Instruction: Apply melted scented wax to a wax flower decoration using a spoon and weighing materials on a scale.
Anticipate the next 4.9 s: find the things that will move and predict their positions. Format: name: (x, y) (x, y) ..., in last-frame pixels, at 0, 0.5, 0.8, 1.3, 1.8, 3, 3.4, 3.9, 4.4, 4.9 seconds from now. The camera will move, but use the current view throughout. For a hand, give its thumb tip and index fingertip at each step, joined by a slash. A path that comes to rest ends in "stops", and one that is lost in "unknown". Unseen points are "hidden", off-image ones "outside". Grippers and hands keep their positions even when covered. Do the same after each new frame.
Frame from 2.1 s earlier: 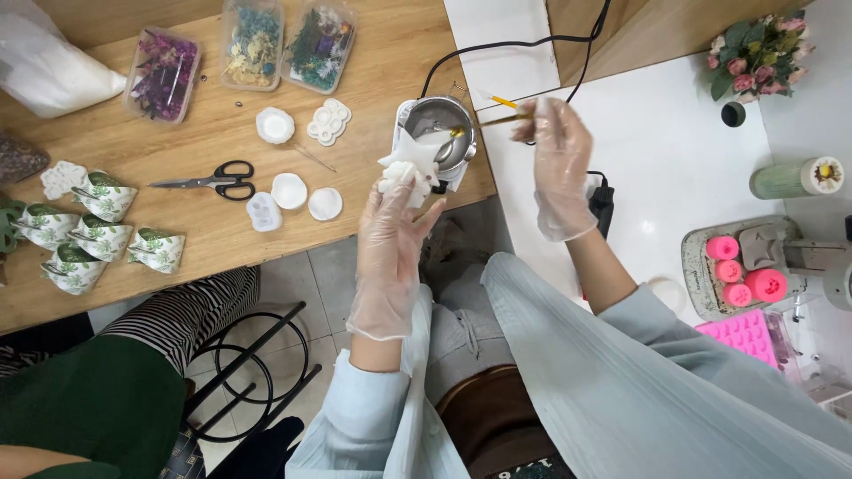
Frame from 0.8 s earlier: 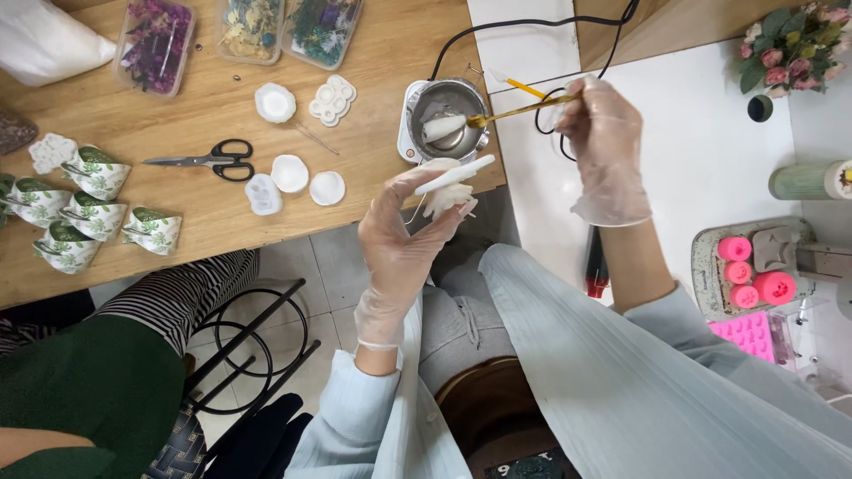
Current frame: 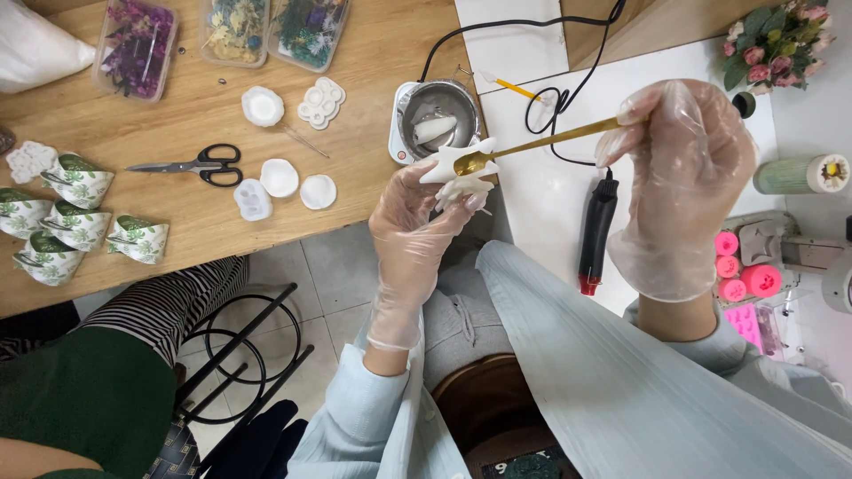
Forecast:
white wax star and flower decoration: (462, 173) (468, 197) (468, 211) (462, 221) (451, 229) (382, 204) (348, 190) (384, 185) (494, 213) (536, 319)
long gold spoon: (546, 141) (556, 209) (566, 237) (589, 251) (576, 277) (540, 227) (474, 145) (462, 150) (490, 138) (490, 138)
left hand: (473, 199)/(442, 159) (484, 225)/(451, 179) (485, 241)/(448, 195) (479, 247)/(437, 201) (455, 267)/(433, 192) (376, 234)/(375, 170) (329, 216)/(345, 172) (373, 209)/(373, 175) (481, 221)/(481, 204) (531, 319)/(533, 311)
right hand: (681, 89)/(644, 116) (679, 261)/(672, 221) (693, 314)/(671, 283) (687, 347)/(683, 321) (680, 392)/(667, 354) (637, 286)/(619, 272) (504, 130)/(492, 130) (489, 137)/(482, 136) (534, 177)/(513, 162) (549, 328)/(544, 312)

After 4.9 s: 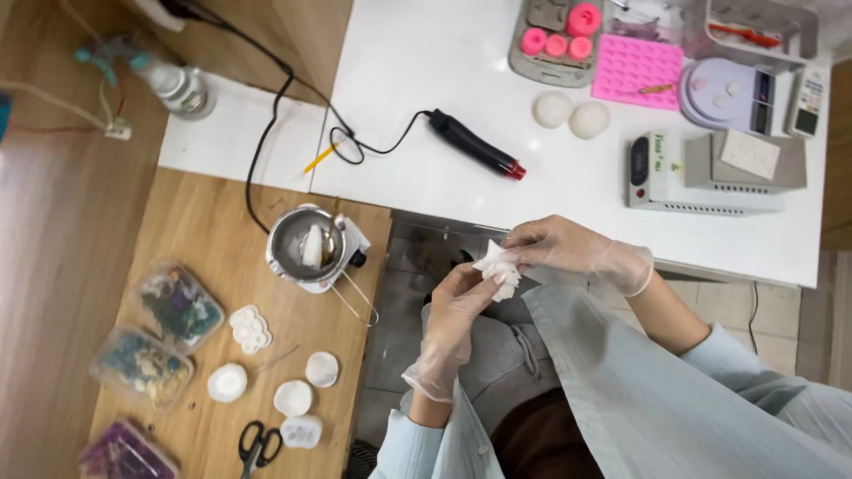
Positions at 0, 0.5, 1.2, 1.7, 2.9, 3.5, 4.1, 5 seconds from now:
white wax star and flower decoration: (499, 269) (686, 174) (800, 52) (799, 50) (818, 32) hidden hidden hidden
yellow sculpting tool with white tips: (319, 158) (319, 158) (319, 158) (319, 158) (319, 158) (319, 158) (333, 176) (366, 218)
left hand: (494, 277)/(493, 266) (619, 174)/(646, 190) (766, 42)/(767, 65) (762, 4)/(776, 23) (552, 58)/(556, 28) (310, 273)/(305, 223) (278, 310)/(269, 254) (286, 294)/(280, 238)
right hand: (512, 260)/(501, 252) (690, 188)/(661, 183) (823, 62)/(807, 70) (815, 59)/(801, 70) (687, 31)/(677, 17) (373, 135)/(359, 129) (299, 138)/(298, 133) (376, 194)/(364, 190)

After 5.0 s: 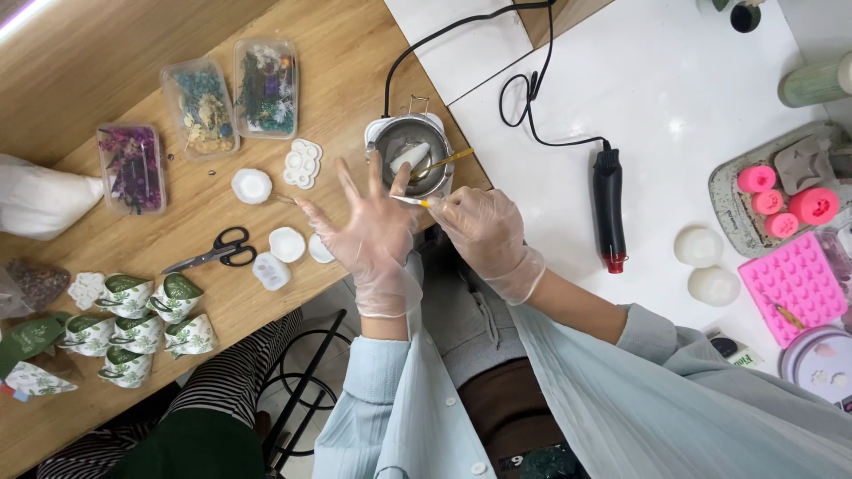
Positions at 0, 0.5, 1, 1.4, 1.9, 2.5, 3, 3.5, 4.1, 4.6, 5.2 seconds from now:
yellow sculpting tool with white tips: (419, 202) (431, 182) (422, 199) (446, 182) (453, 184) (456, 190) (485, 193) (412, 215) (420, 196) (413, 201) (451, 165)
left hand: (295, 211)/(339, 156) (298, 213)/(340, 161) (300, 211)/(341, 161) (306, 208)/(336, 164) (394, 224)/(412, 234) (388, 221)/(411, 226) (260, 269)/(265, 213) (314, 260)/(284, 164) (391, 252)/(344, 161) (404, 240)/(360, 154) (290, 209)/(340, 147)
right hand: (438, 214)/(431, 204) (442, 192)/(442, 188) (432, 206)/(431, 201) (442, 186)/(451, 181) (451, 188)/(460, 186) (456, 195)/(464, 193) (477, 195)/(478, 184) (415, 219)/(411, 206) (425, 198)/(433, 201) (414, 203)/(414, 198) (461, 175)/(461, 162)

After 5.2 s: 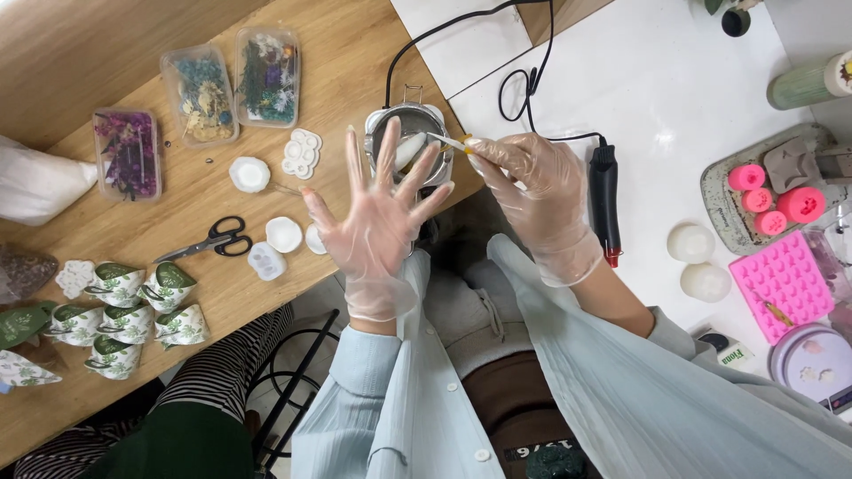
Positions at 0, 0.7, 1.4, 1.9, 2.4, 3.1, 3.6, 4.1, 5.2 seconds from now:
yellow sculpting tool with white tips: (466, 148) (431, 204) (442, 160) (414, 191) (413, 204) (445, 197) (581, 225) (646, 248) (618, 211)
left hand: (299, 191)/(351, 128) (315, 198)/(363, 143) (332, 183)/(391, 158) (325, 186)/(379, 155) (305, 187)/(353, 155) (347, 159)/(386, 158) (453, 156)/(472, 169) (607, 294)/(615, 297) (824, 361)/(817, 350)
right hand: (477, 158)/(478, 143) (436, 212)/(431, 199) (430, 177)/(436, 173) (416, 189)/(421, 185) (416, 188)/(421, 184) (460, 199)/(458, 189) (616, 228)/(620, 217) (688, 267)/(695, 261) outside

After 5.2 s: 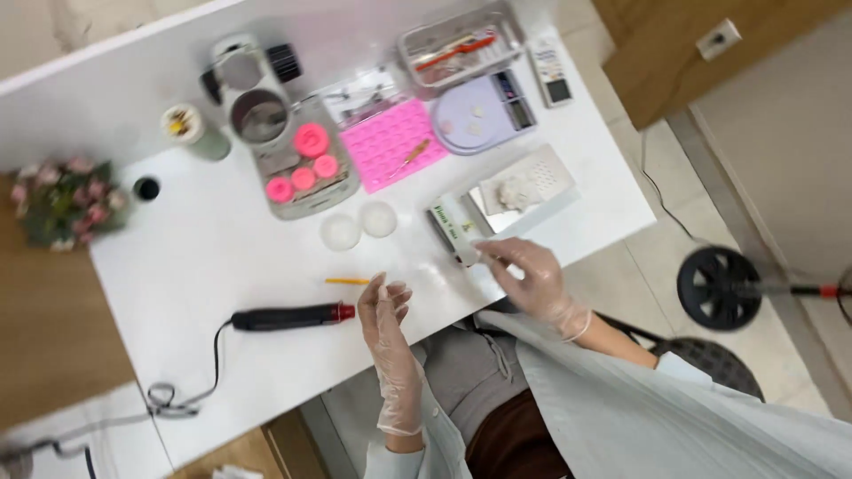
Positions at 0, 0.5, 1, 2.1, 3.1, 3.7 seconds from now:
white wax star and flower decoration: (515, 194) (515, 194) (515, 194) (515, 194) (509, 149) (510, 151)
left hand: (381, 295)/(384, 276) (432, 239)/(432, 222) (470, 208)/(457, 200) (512, 201)/(488, 199) (553, 164)/(485, 155) (553, 165)/(488, 154)
right hand: (487, 259)/(479, 245) (522, 198)/(528, 164) (538, 159)/(520, 104) (503, 63)/(494, 43) (540, 149)/(528, 148) (521, 135)/(522, 126)

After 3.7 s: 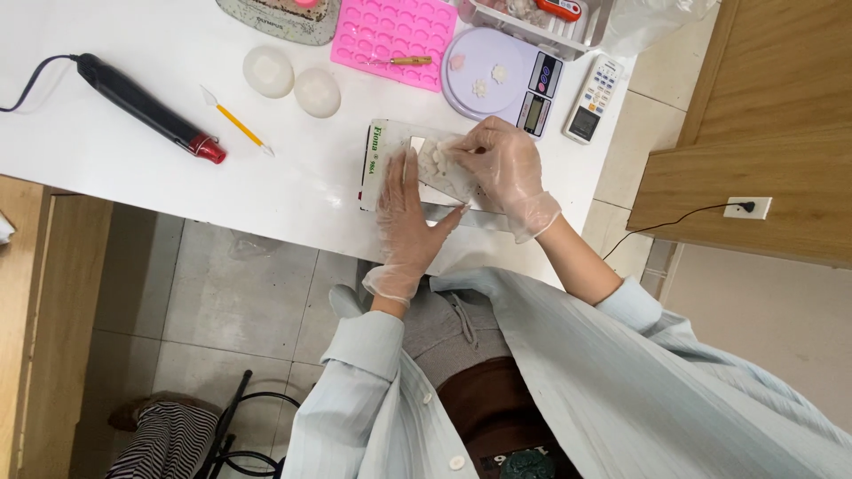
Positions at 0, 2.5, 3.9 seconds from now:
white wax star and flower decoration: (439, 162) (495, 209) hidden
long gold spoon: hidden outside (490, 215)
steel melting pot: hidden outside (472, 219)
left hand: (464, 210)/(408, 151) (1, 303)/(44, 289) (468, 316)/(457, 331)
right hand: (455, 158)/(462, 150) (556, 177)/(546, 162) (553, 197)/(554, 187)

